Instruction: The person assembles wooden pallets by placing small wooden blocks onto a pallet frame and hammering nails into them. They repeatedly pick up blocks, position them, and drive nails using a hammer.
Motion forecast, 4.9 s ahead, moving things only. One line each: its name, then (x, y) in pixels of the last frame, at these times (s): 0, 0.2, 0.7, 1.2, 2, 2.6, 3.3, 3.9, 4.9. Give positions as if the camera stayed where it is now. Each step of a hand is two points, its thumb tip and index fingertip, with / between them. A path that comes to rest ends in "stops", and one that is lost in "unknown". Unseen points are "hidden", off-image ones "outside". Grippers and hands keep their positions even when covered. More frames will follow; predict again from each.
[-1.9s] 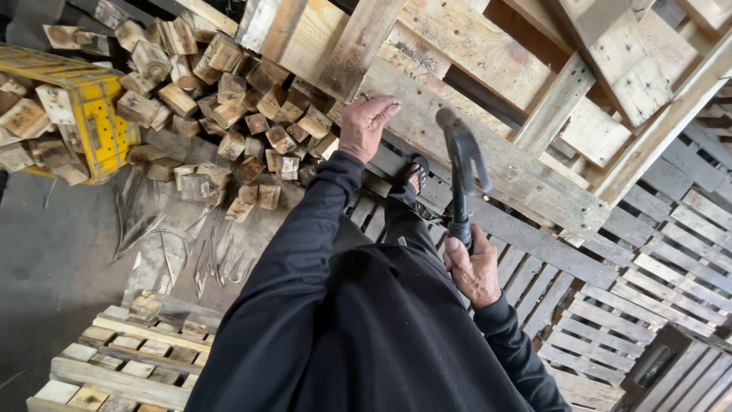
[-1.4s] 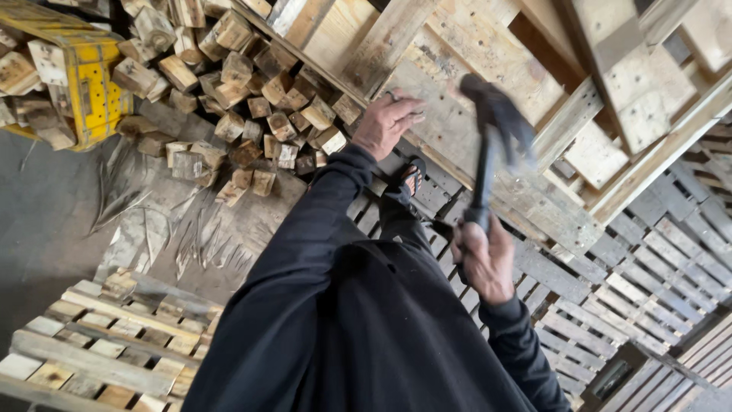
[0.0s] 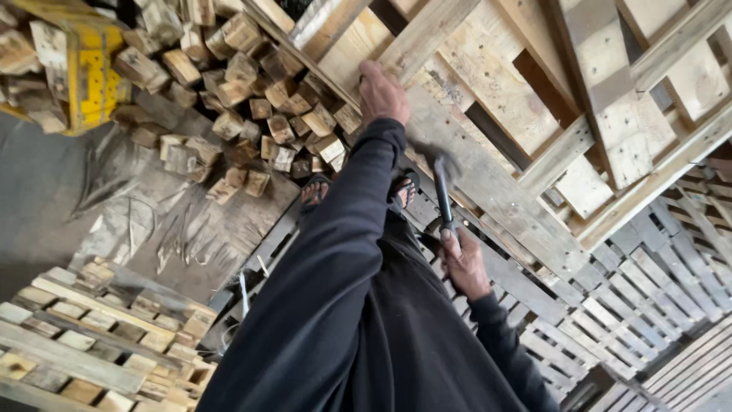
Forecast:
black claw hammer: (444, 200) (500, 195) (458, 186) (458, 188) (454, 195) (452, 167) (573, 231) (706, 237) (466, 162)
small bunch of nails: hidden hidden (364, 92) (386, 116) (390, 103) hidden hidden hidden hidden
left hand: (386, 70)/(376, 65) (383, 60)/(374, 62) (351, 60)/(365, 56) (383, 89)/(386, 87) (405, 104)/(398, 92) (415, 106)/(417, 99) (372, 66)/(362, 65) (371, 67)/(363, 68) (356, 68)/(353, 72)
right hand: (445, 231)/(446, 240) (476, 247)/(471, 237) (452, 227)/(452, 237) (453, 225)/(450, 236) (444, 226)/(442, 235) (452, 206)/(449, 209) (563, 239)/(547, 233) outside (470, 196)/(465, 206)

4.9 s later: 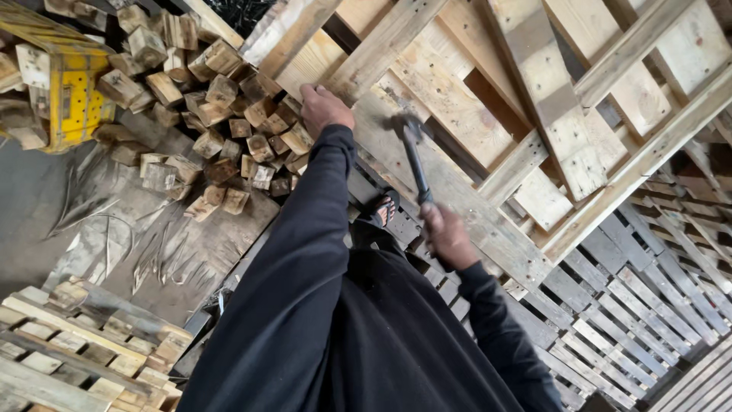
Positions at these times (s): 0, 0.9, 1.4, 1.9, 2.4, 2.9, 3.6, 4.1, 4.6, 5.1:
black claw hammer: (419, 172) (467, 107) (467, 107) (467, 107) hidden hidden hidden hidden hidden hidden
weathered grey wooden plank: (446, 189) (446, 189) (444, 174) (309, 243) (173, 358) (120, 340) outside (46, 320) (69, 328) (80, 323)
left hand: (316, 86)/(316, 90) (258, 17)/(273, 21) (304, 191)/(320, 180) (317, 271)/(328, 247) (241, 303)/(208, 282) (194, 313)/(146, 324) (60, 312)/(28, 336) (79, 300)/(57, 326) (91, 307)/(53, 341) (108, 309)/(84, 335)
right hand: (426, 206)/(424, 216) (457, 176)/(459, 160) (486, 191)/(499, 198) (390, 260)/(394, 254) (239, 287)/(236, 271) (159, 340)/(152, 340) (122, 351)/(125, 352) (152, 317)/(165, 312) (123, 327)/(151, 322) (129, 321)/(153, 317)

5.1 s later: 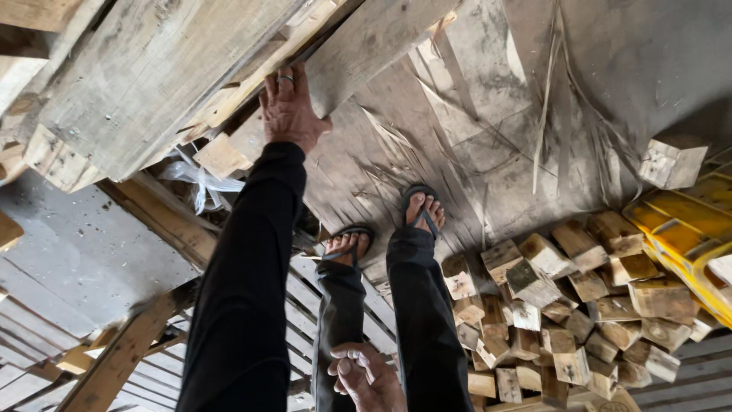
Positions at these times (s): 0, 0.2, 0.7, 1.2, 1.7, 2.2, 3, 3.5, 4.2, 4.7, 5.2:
weathered grey wooden plank: (332, 69) (332, 68) (332, 66) (385, 195) stops
reddish wooden block: hidden hidden hidden hidden (474, 336) (474, 336) (466, 331) (465, 376) (434, 358) (504, 396) (420, 324)
pale wooden block: hidden hidden hidden hidden (456, 348) (456, 348) (476, 401) (452, 389) (414, 390) (480, 410) (394, 361)
wooden block with protruding splinter: hidden hidden hidden hidden (514, 339) (514, 339) (514, 339) (514, 339) (514, 339) (514, 339) (497, 318)
left hand: (340, 124)/(294, 43) (338, 122)/(293, 44) (331, 109)/(296, 35) (415, 163)/(402, 97) (443, 380)/(439, 371) (407, 323)/(441, 301) (457, 332)/(459, 299) (473, 363)/(457, 341) (441, 345)/(432, 342) (507, 374)/(507, 378) (414, 308)/(411, 308)
right hand: (344, 360)/(332, 358) (338, 358)/(328, 357) (338, 356)/(328, 358) (377, 337)/(355, 323) (461, 335)/(457, 316) (425, 327)/(443, 330) (458, 397)/(458, 382) (440, 387)/(434, 379) (389, 391)/(396, 381) (446, 404)/(447, 387) (494, 306)/(496, 306)

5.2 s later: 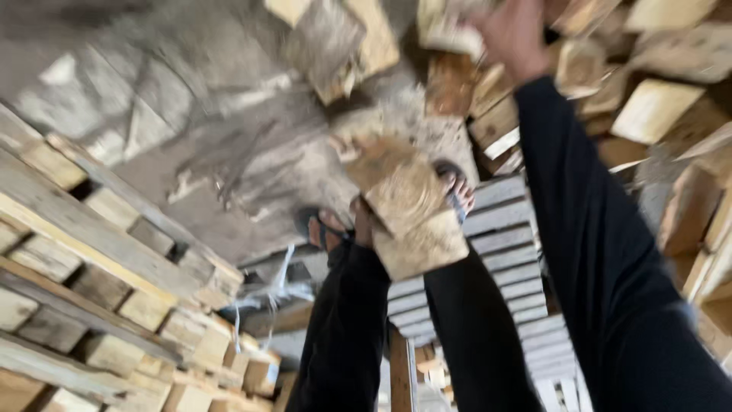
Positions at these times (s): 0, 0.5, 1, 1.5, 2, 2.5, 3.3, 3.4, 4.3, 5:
reddish wooden block: (396, 183) outside hidden hidden hidden hidden hidden hidden hidden hidden
pale wooden block: (421, 244) outside hidden outside outside outside outside outside outside outside
wooden block with protruding splinter: (450, 25) outside outside outside outside outside outside outside outside outside
left hand: (342, 197)/(386, 178) outside unknown
right hand: (467, 1)/outside outside outside outside outside outside outside outside outside unknown

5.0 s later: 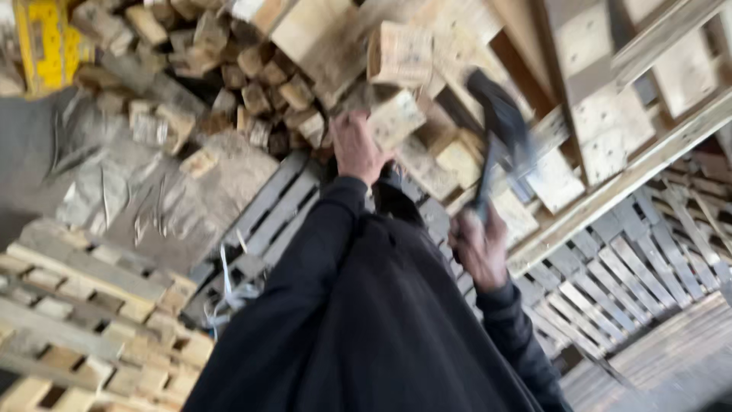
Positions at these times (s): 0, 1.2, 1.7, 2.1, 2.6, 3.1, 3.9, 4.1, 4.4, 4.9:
black claw hammer: (487, 177) (434, 251) (465, 188) (448, 165) (438, 187) (435, 189) (481, 222) (477, 199) (477, 198) (603, 268)
reddish wooden block: (400, 54) (400, 54) (397, 44) (379, 27) (378, 60) (423, 94) (472, 23) (469, 31) stops
wooden block with protruding splinter: (457, 158) (450, 170) (513, 76) (513, 76) (513, 76) (513, 76) (513, 76) (515, 80) (503, 78) (411, 111)
left hand: (399, 147)/(365, 110) (442, 181)/(471, 129) (419, 94)/(420, 6) (373, 20)/(351, 12) (334, 45)/(381, 68) (400, 120)/(401, 80) (491, 63)/outside (513, 112)/(494, 33) (486, 120)/(488, 39) (405, 149)/(418, 74)
right hand: (471, 205)/(464, 210) (433, 274)/(440, 280) (447, 212)/(449, 219) (436, 188)/(438, 201) (427, 210)/(429, 223) (423, 210)/(422, 219) (453, 236)/(443, 245) (454, 209)/(442, 222) (455, 209)/(445, 219) (515, 289)/(502, 268)

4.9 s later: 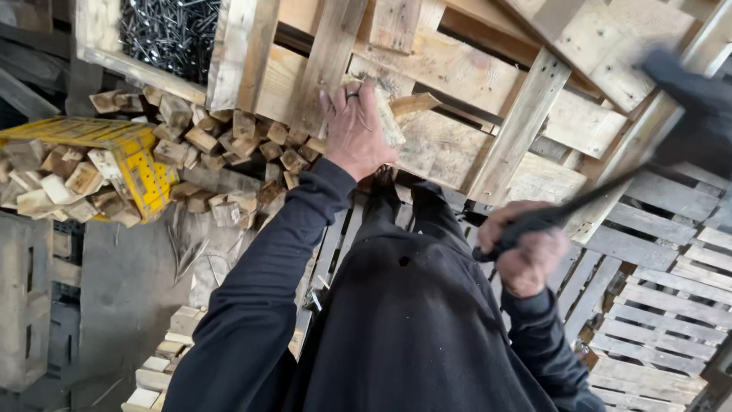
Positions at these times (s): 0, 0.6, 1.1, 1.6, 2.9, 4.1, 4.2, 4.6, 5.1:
black claw hammer: (595, 195) (484, 162) (442, 180) (670, 287) (489, 133) (466, 180) (465, 180) (464, 180) (719, 256)
wooden block with protruding splinter: (375, 114) (376, 114) (379, 128) (386, 120) (389, 103) (387, 100) (394, 108) (394, 113) (401, 112)
left hand: (396, 149)/(371, 79) (391, 133)/(349, 78) (377, 105)/(372, 89) (362, 80)/(370, 95) (360, 67)/(360, 75) (401, 142)/(347, 60) (403, 144)/(361, 72) (413, 124)/(392, 85) (414, 126)/(381, 60)
right hand: (535, 250)/(516, 232) (477, 198)/(475, 205) (442, 212)/(441, 221) (608, 316)/(589, 249) (485, 166)/(486, 180) (463, 198)/(464, 214) (462, 200)/(463, 215) (461, 201)/(462, 211) (695, 296)/(679, 225)

